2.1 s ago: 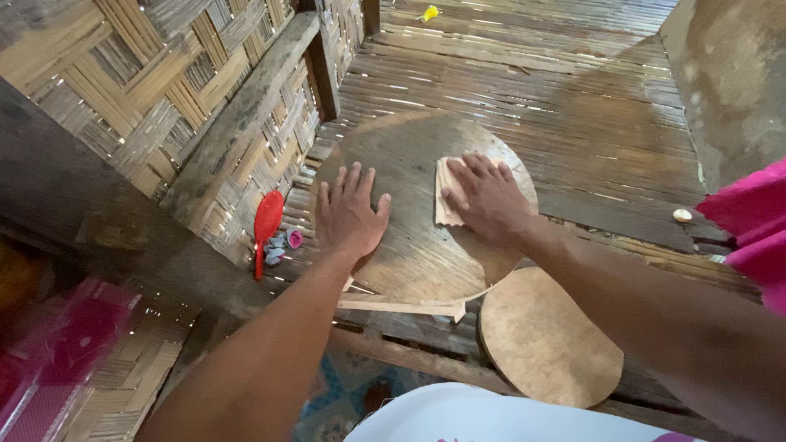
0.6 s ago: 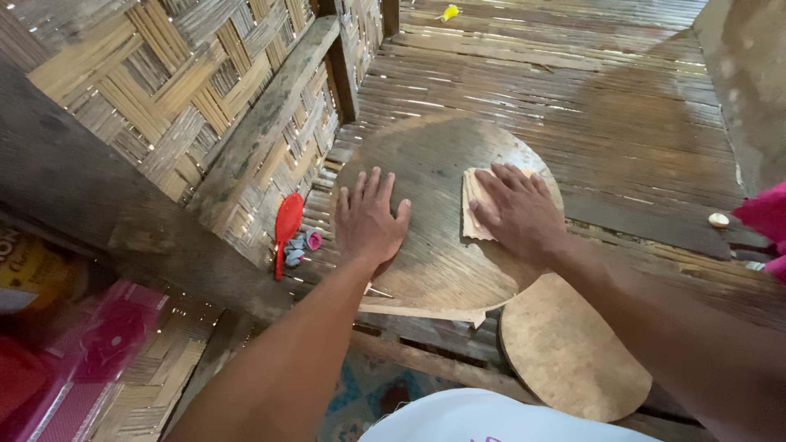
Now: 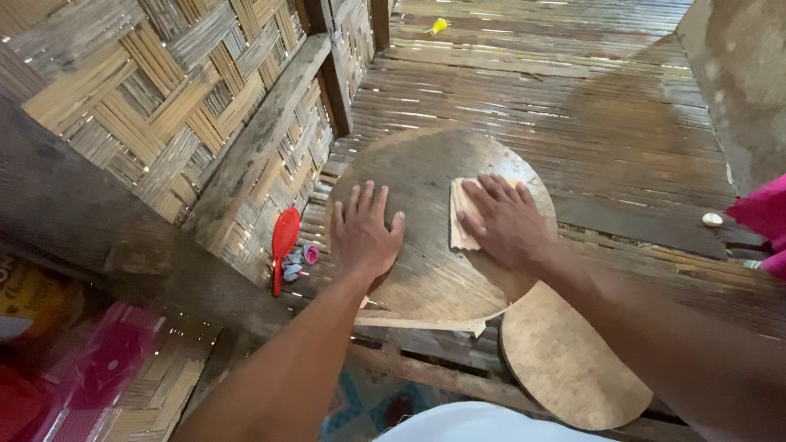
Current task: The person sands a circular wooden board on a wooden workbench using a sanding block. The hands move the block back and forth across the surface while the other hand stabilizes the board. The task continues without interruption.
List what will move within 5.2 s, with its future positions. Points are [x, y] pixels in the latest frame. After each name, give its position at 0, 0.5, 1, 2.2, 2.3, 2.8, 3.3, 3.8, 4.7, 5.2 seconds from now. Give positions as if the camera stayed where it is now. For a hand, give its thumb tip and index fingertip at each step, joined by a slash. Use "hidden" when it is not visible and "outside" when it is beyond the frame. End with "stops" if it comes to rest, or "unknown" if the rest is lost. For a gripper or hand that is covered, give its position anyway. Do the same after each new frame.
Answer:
beige folded sanding pad: [481, 214] [487, 204] [482, 212] [494, 208] [495, 203] [479, 201] [493, 209] [471, 196] [478, 186] [496, 196]
right hand: [463, 217]/[468, 183] [469, 209]/[471, 175] [465, 216]/[468, 183] [476, 211]/[481, 179] [476, 205]/[482, 174] [460, 205]/[465, 173] [474, 211]/[478, 179] [452, 199]/[457, 168] [457, 189]/[465, 158] [476, 196]/[482, 166]

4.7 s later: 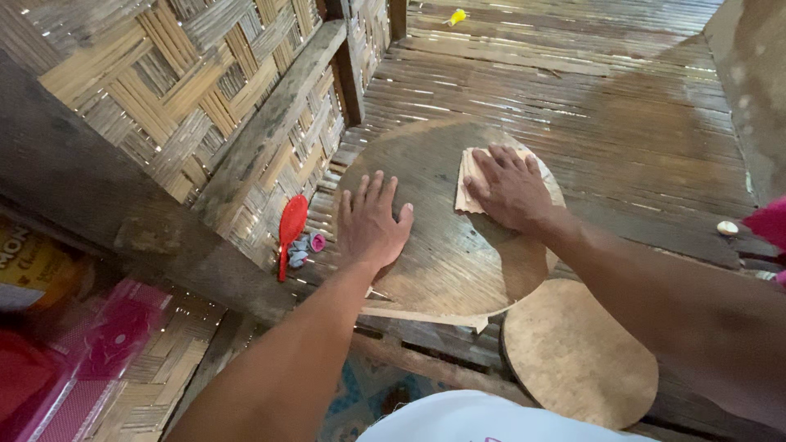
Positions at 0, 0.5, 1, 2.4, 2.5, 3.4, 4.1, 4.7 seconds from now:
beige folded sanding pad: [490, 180] [508, 191] [493, 181] [499, 184] [501, 180] [496, 184] [483, 176] [493, 167]
right hand: [468, 183]/[478, 151] [488, 190]/[496, 160] [469, 182]/[478, 152] [480, 186]/[485, 155] [480, 181]/[487, 151] [476, 186]/[481, 156] [461, 179]/[467, 147] [470, 169]/[478, 138]

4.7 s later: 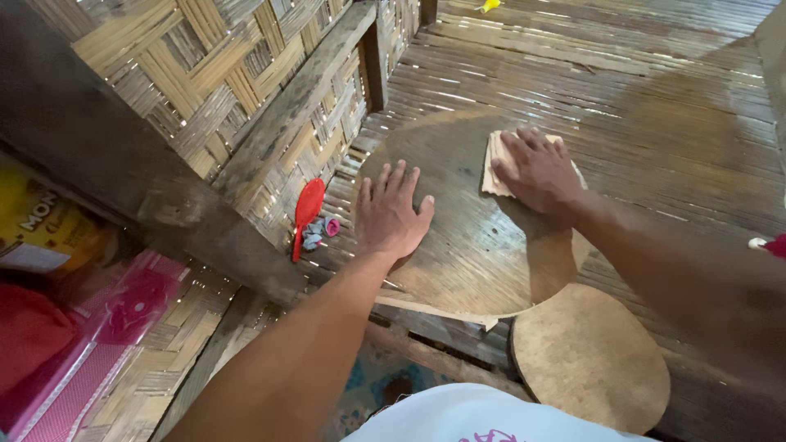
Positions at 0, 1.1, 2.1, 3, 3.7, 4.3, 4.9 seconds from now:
beige folded sanding pad: [518, 166] [515, 166] [506, 171] [495, 152] [508, 154] [490, 154] [496, 151]
right hand: [495, 165]/[505, 134] [491, 165]/[499, 134] [485, 172]/[491, 142] [472, 152]/[481, 122] [484, 153]/[494, 122] [467, 156]/[475, 126] [472, 150]/[481, 122]

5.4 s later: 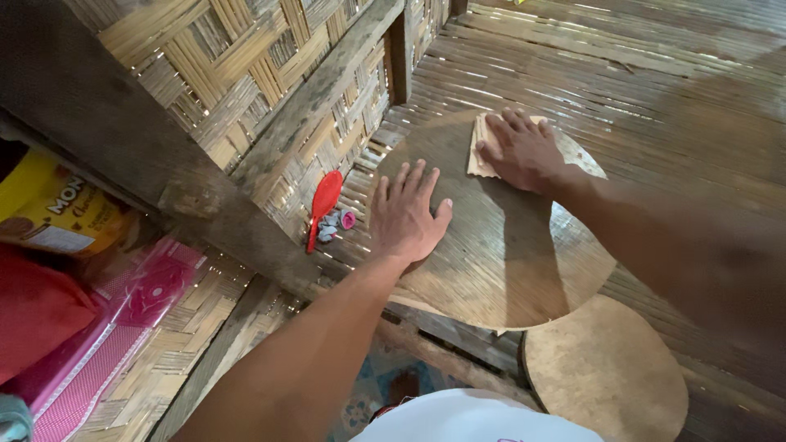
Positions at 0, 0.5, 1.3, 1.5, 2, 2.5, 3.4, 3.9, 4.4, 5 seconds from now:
beige folded sanding pad: [505, 146] [511, 153] [500, 154] [504, 155] [496, 138] [488, 149] [483, 151] [491, 150] [481, 142] [498, 159]
right hand: [481, 147]/[491, 115] [488, 153]/[497, 123] [477, 155]/[482, 125] [481, 154]/[487, 126] [474, 138]/[484, 108] [466, 151]/[473, 120] [459, 152]/[464, 122] [467, 149]/[476, 120] [457, 143]/[465, 114] [473, 160]/[478, 128]

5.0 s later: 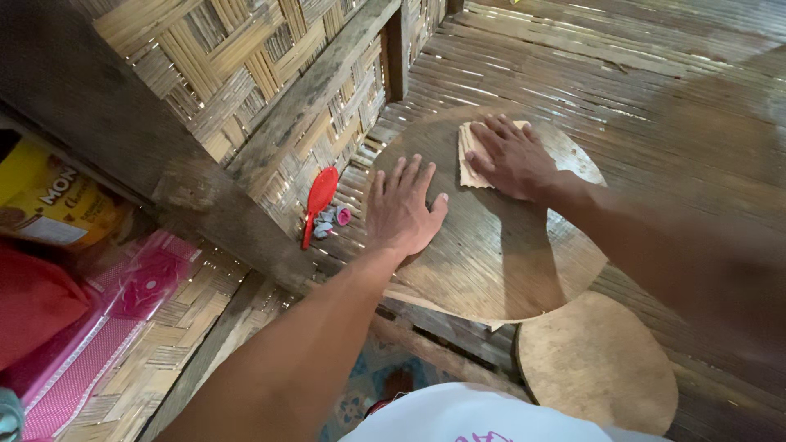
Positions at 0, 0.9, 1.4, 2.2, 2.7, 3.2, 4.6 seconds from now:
beige folded sanding pad: [494, 155] [497, 168] [489, 172] [491, 174] [483, 192] [490, 185] [481, 180]
right hand: [469, 156]/[475, 124] [474, 170]/[480, 137] [465, 174]/[472, 141] [468, 176]/[476, 142] [460, 194]/[464, 160] [466, 188]/[473, 153] [458, 183]/[466, 149]

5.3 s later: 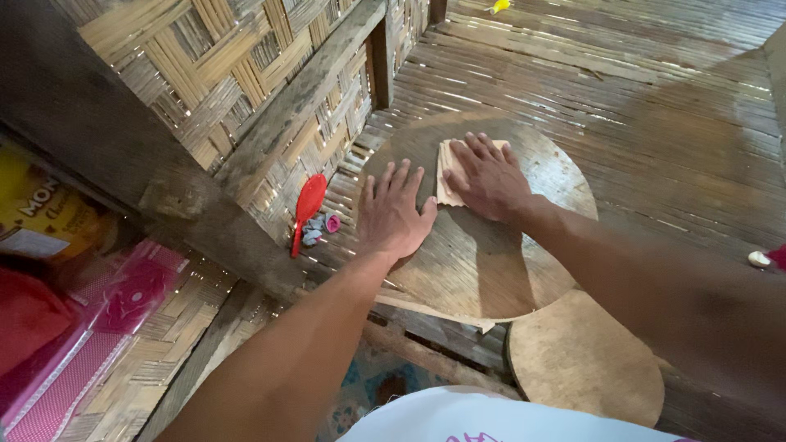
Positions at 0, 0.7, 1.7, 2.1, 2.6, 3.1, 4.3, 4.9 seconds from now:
right hand: [448, 174]/[455, 143] [461, 180]/[467, 146] [460, 182]/[467, 150] [449, 167]/[459, 136] [458, 189]/[462, 153] [448, 181]/[451, 147] [447, 191]/[449, 157] [438, 170]/[446, 138]

